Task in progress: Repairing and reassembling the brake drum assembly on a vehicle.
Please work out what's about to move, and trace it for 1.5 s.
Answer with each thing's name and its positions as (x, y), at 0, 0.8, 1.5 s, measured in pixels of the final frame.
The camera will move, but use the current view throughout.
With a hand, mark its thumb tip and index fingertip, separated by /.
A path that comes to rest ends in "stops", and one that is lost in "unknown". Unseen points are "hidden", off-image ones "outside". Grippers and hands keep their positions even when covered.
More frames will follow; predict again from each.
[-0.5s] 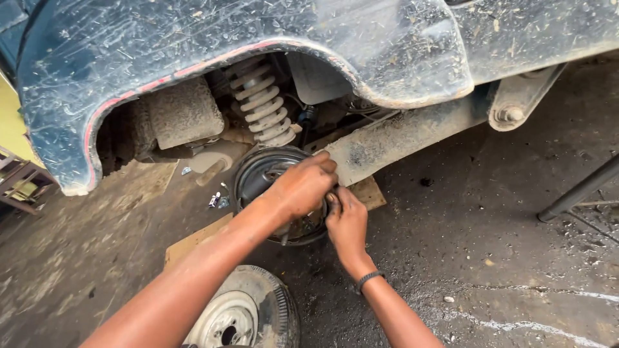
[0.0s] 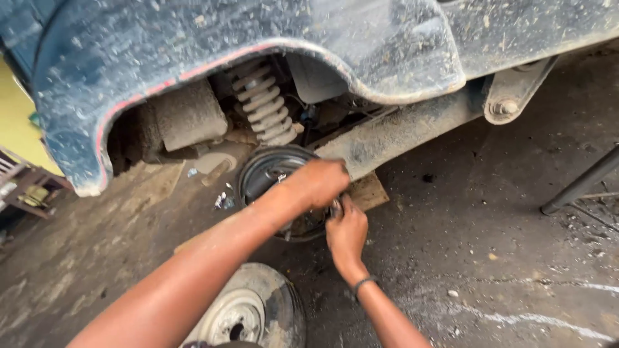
curved metal brake shoe: (335, 206) (330, 214) (325, 177)
left hand: (327, 189)/(331, 182) (334, 199)/(334, 195) (299, 160)/(297, 154)
right hand: (337, 204)/(339, 197) (332, 211)/(333, 210) (326, 170)/(335, 169)

